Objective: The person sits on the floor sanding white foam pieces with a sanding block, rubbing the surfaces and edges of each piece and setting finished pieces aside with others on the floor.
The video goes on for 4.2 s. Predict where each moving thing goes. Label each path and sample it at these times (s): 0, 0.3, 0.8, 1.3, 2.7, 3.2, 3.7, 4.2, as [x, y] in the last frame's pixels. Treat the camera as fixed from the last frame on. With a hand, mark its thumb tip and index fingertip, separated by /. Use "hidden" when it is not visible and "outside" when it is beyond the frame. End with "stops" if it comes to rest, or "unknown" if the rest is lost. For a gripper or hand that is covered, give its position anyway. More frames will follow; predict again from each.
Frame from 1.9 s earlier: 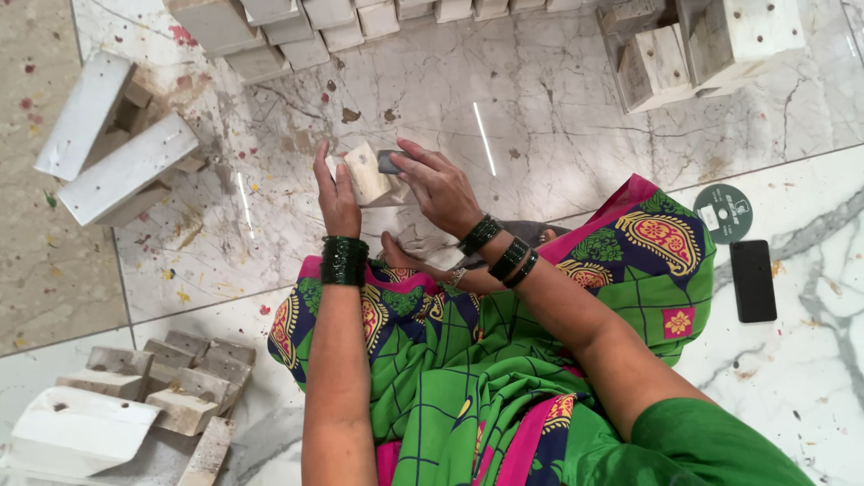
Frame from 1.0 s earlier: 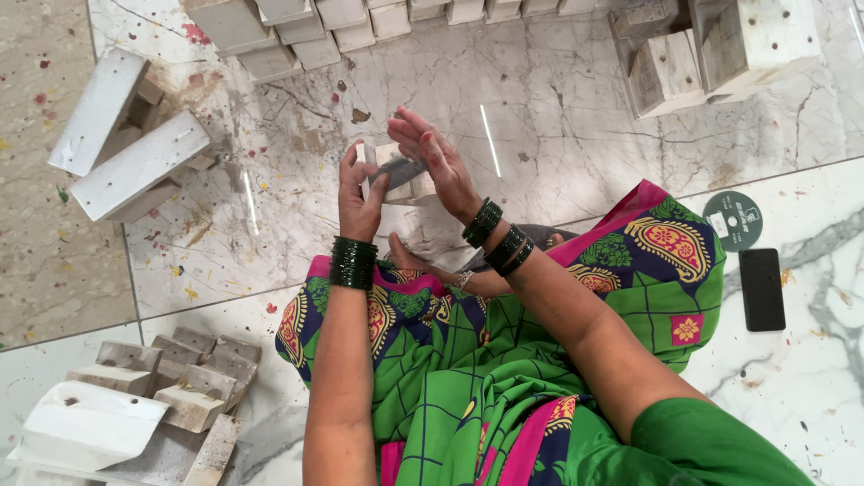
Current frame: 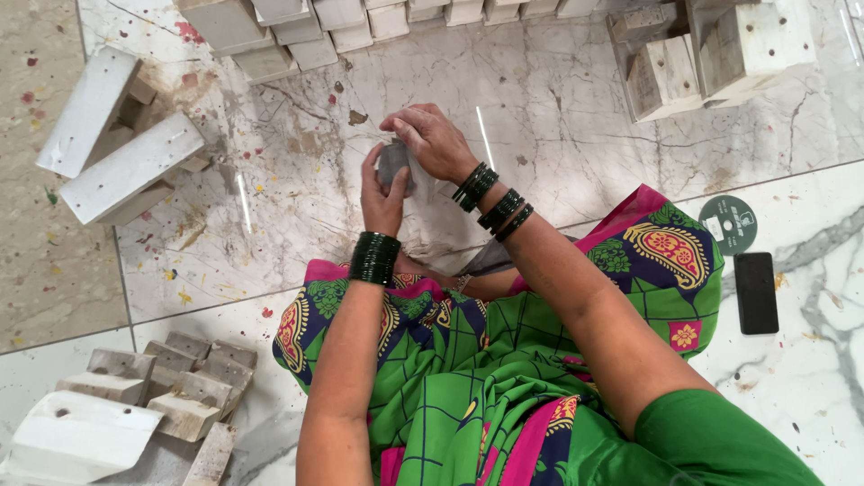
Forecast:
white wooden bracket piece: [409, 159] [409, 144] [428, 127] [444, 127] [424, 153] [440, 152] [450, 168] [450, 164]
gray sanding block: [393, 166] [402, 161] [425, 151] [432, 150] [412, 166] [420, 151] [429, 145] [428, 146]
left hand: [405, 170]/[382, 144] [407, 165]/[389, 141] [425, 160]/[414, 139] [432, 156]/[423, 128] [416, 169]/[409, 151] [421, 147]/[411, 120] [425, 149]/[418, 122] [424, 149]/[419, 124]
right hand: [397, 123]/[387, 127] [399, 111]/[390, 116] [428, 85]/[416, 100] [452, 73]/[435, 85] [413, 122]/[410, 117] [440, 118]/[433, 109] [448, 149]/[440, 139] [449, 141]/[440, 135]

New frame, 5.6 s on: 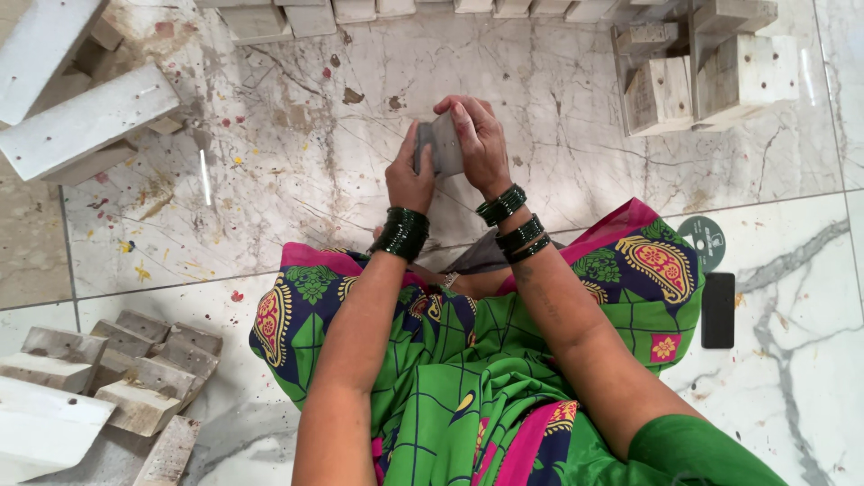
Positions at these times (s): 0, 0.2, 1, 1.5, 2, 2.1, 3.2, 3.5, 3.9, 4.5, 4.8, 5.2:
white wooden bracket piece: [444, 143] [426, 153] [436, 146] [432, 150] [440, 145] [440, 145] [432, 147] [422, 150] [430, 150] stops
gray sanding block: [425, 144] [406, 157] [423, 151] [412, 153] [427, 145] [420, 149] [422, 145] [407, 152] [419, 146] [414, 147] [408, 151] [419, 147]
left hand: [427, 145]/[414, 116] [409, 153]/[398, 133] [425, 151]/[414, 121] [414, 154]/[405, 126] [426, 146]/[414, 115] [422, 150]/[409, 123] [418, 149]/[407, 116] [408, 149]/[394, 124] [418, 149]/[408, 114] [413, 153]/[403, 119] [414, 148]/[401, 114] [420, 150]/[408, 117]
right hand: [457, 106]/[442, 110] [433, 121]/[423, 118] [442, 116]/[432, 114] [445, 114]/[435, 112] [450, 110]/[440, 107] [453, 110]/[443, 107] [435, 114]/[427, 112] [430, 117]/[422, 114] stops

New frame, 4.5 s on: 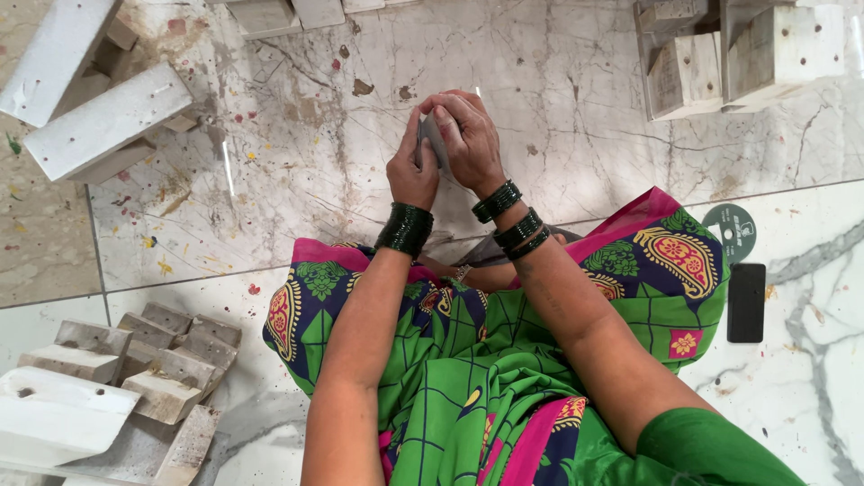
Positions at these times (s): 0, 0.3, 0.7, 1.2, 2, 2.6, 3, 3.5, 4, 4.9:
gray sanding block: [425, 138] [419, 141] [430, 138] [425, 136] [434, 138] [424, 142] [420, 163] [422, 155] [425, 145] [417, 161]
left hand: [425, 144]/[414, 109] [425, 139]/[412, 104] [431, 141]/[419, 107] [423, 144]/[413, 112] [431, 144]/[419, 111] [427, 145]/[403, 110] [424, 161]/[410, 132] [428, 170]/[416, 133] [428, 147]/[405, 110] [420, 164]/[399, 134]
right hand: [441, 108]/[427, 109] [438, 109]/[425, 107] [441, 113]/[431, 108] [437, 110]/[426, 105] [448, 111]/[436, 108] [452, 108]/[440, 105] [466, 106]/[452, 104] [457, 112]/[444, 108] [465, 110]/[453, 106] [449, 119]/[437, 113]

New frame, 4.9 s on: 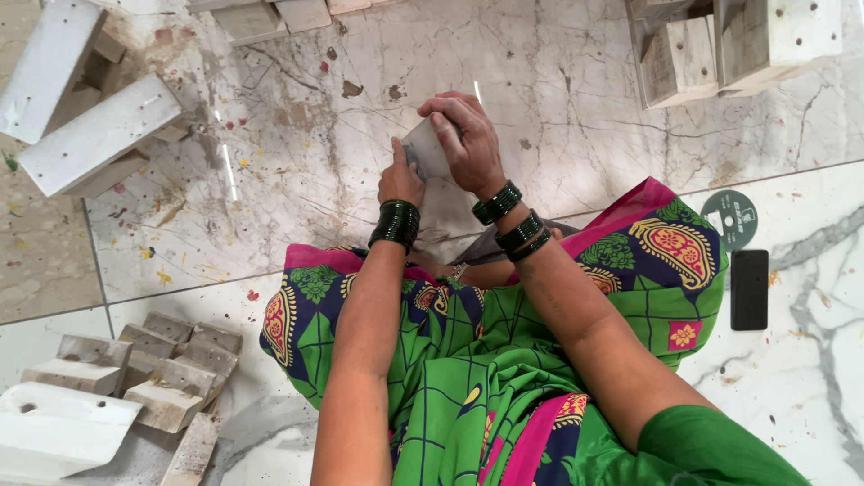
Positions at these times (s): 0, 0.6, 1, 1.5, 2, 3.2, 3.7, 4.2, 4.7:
white wooden bracket piece: [427, 147] [459, 134] [451, 138] [443, 142] [440, 143] [441, 143] [453, 137] stops
gray sanding block: [412, 159] [433, 144] [426, 145] [420, 154] [414, 158] [415, 151] [425, 149] [417, 158] [426, 147]
left hand: [415, 163]/[393, 134] [436, 154]/[424, 114] [428, 152]/[413, 114] [426, 156]/[411, 123] [415, 161]/[402, 128] [417, 155]/[399, 122] [424, 151]/[409, 115] [418, 159]/[413, 123] [424, 149]/[401, 112]
right hand: [439, 117]/[426, 112] [480, 96]/[463, 93] [468, 106]/[454, 102] [460, 110]/[447, 105] [461, 111]/[448, 107] [459, 111]/[446, 106] [475, 99]/[459, 96] stops

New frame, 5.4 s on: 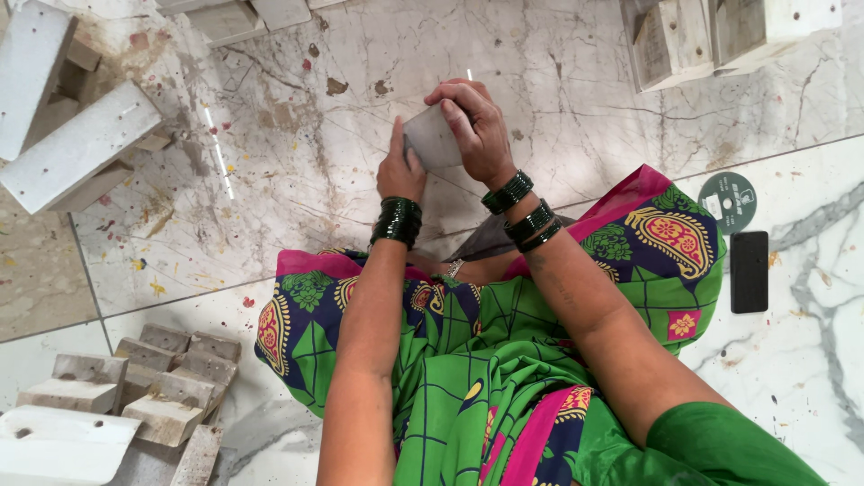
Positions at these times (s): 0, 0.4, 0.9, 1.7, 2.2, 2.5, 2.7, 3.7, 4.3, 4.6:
right hand: [446, 105]/[434, 102] [450, 98]/[436, 96] [451, 92]/[436, 91] [441, 103]/[427, 98] [436, 105]/[424, 101] [435, 105]/[423, 102] [445, 97]/[431, 94] [435, 105]/[421, 102] [438, 102]/[425, 99] [427, 109]/[415, 105]

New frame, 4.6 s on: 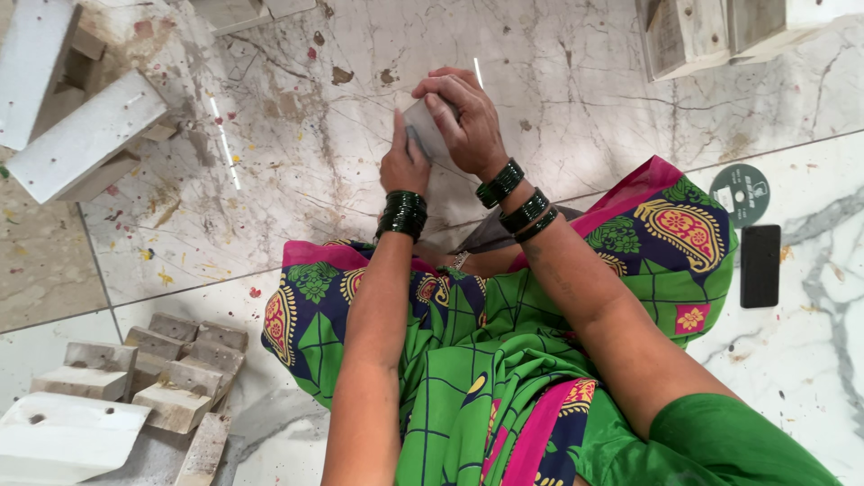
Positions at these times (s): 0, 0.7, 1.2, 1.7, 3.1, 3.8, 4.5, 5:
white wooden bracket piece: [427, 130] [425, 127] [429, 129] [429, 129] [433, 129] [431, 127] [430, 105] [430, 102]
gray sanding block: [412, 142] [413, 139] [417, 143] [420, 146] [426, 149] [422, 141] [423, 155] [455, 163]
left hand: [414, 137]/[397, 105] [404, 132]/[377, 100] [418, 135]/[400, 99] [419, 140]/[397, 104] [424, 143]/[406, 106] [422, 139]/[396, 100] [419, 150]/[392, 112] [457, 158]/[434, 117]
right hand: [434, 98]/[422, 94] [431, 97]/[421, 95] [434, 97]/[423, 93] [437, 96]/[426, 92] [442, 98]/[430, 96] [442, 94]/[431, 90] [444, 174]/[446, 140] [459, 181]/[442, 151]

